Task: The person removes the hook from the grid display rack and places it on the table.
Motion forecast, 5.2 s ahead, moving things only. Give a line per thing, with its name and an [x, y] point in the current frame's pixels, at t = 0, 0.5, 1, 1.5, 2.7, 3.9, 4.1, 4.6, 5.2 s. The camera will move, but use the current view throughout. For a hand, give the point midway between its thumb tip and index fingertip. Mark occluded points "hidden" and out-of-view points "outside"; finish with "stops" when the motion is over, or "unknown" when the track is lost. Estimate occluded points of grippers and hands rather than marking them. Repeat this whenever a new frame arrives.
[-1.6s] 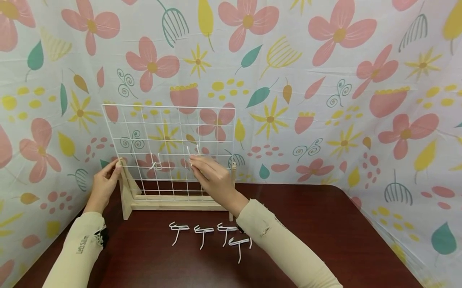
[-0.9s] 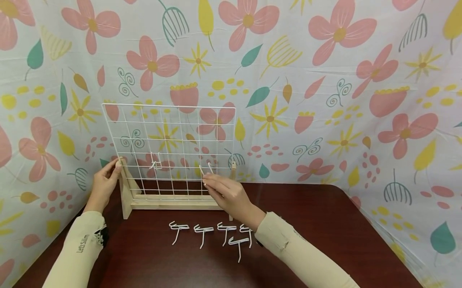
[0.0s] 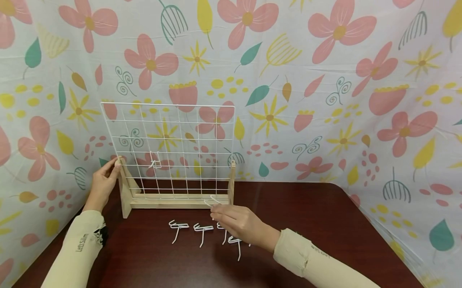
white wire display hook: [214, 204] [214, 221] [213, 233] [214, 237] [210, 241] [212, 239] [217, 243] stops
right hand: [221, 218] [222, 236] [222, 248] [223, 252] [220, 256] [216, 261] [213, 257] [205, 242] [186, 213]

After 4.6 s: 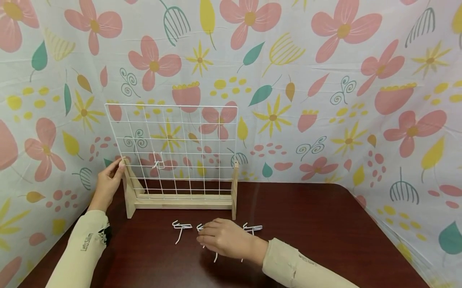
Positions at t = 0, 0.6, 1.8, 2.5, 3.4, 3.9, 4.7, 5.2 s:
right hand: [208, 242] [189, 213] [169, 178] [161, 169] [162, 164] stops

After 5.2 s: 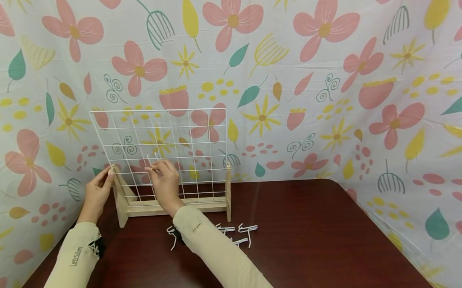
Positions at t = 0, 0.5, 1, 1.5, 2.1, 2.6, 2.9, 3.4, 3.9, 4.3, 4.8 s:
white wire display hook: [152, 162] [149, 164] [150, 168] [157, 172] [165, 176] [172, 188] [176, 196] [185, 208] [189, 225] [188, 233] [184, 240]
right hand: [154, 169] [153, 172] [155, 177] [161, 182] [171, 188] [179, 200] [183, 207] [191, 221] [194, 241] [192, 249] [188, 255]

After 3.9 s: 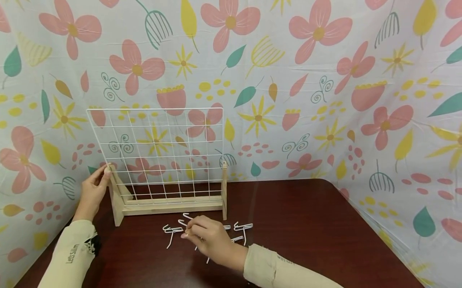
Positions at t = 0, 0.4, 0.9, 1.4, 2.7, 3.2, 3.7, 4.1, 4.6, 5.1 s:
white wire display hook: [186, 222] [185, 231] [181, 237] [178, 236] [178, 239] stops
right hand: [191, 238] [188, 247] [185, 252] [182, 251] [179, 254] [181, 251] [181, 255] [182, 257] [184, 258] [186, 260]

